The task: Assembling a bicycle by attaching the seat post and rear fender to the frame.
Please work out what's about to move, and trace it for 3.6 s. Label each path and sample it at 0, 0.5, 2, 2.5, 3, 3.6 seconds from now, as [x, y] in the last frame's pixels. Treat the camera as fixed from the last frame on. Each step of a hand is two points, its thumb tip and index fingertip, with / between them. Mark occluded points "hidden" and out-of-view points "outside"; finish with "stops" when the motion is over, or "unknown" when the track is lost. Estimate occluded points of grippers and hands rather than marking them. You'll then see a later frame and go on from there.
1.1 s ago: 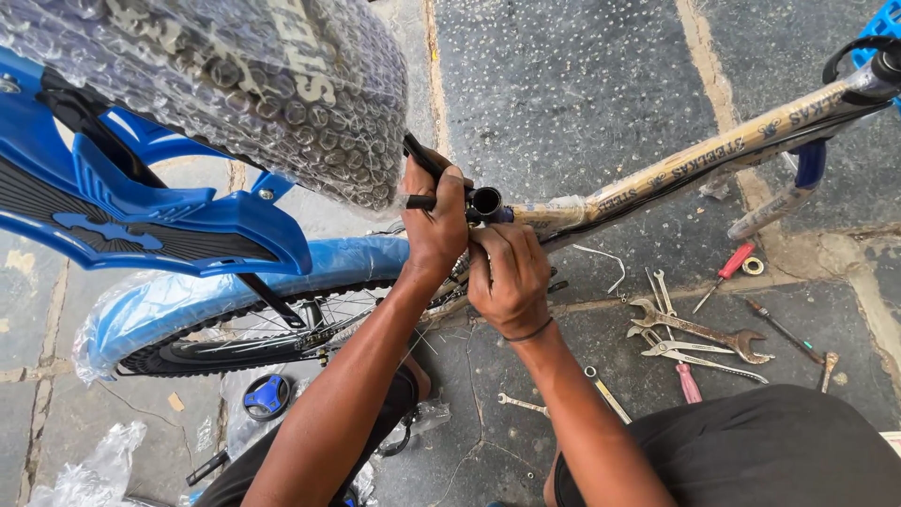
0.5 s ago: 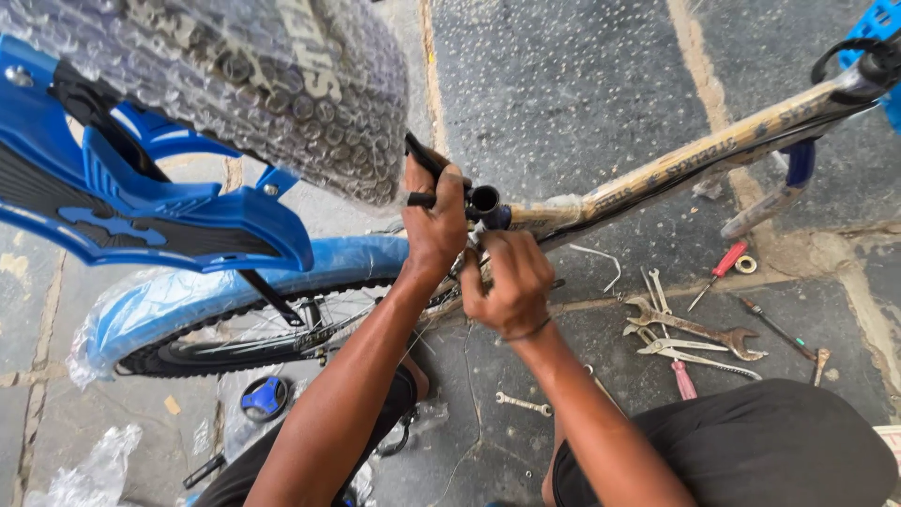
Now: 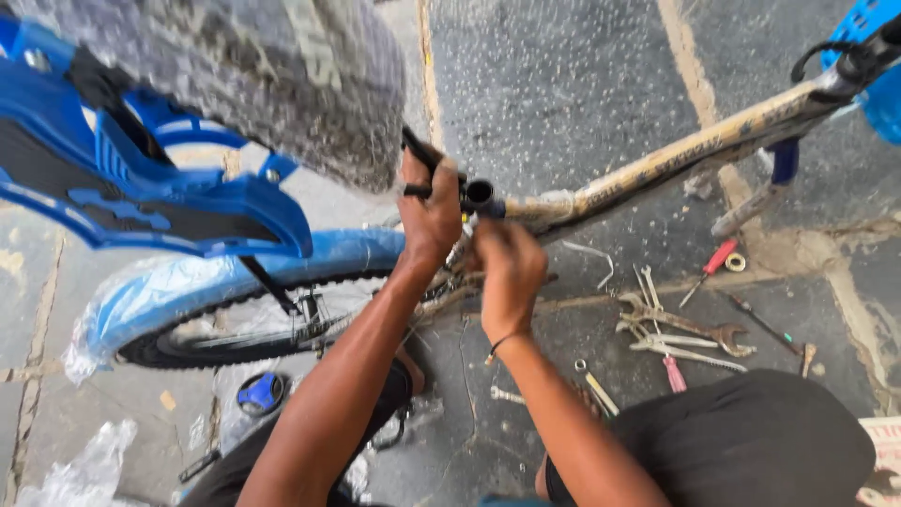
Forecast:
silver combination wrench: [597, 387] [597, 387] hidden [584, 353] [568, 276] [486, 197]
left hand: [444, 168]/[441, 167] [444, 167]/[439, 165] [435, 157]/[434, 156] [445, 148]/[447, 151] [450, 151]/[446, 147] [478, 192]/[468, 163]
right hand: [481, 229]/[477, 227] [477, 224]/[462, 230] [562, 242]/[551, 243] [577, 370]/[595, 365] [599, 272]/[595, 273] [542, 201]/[510, 184]

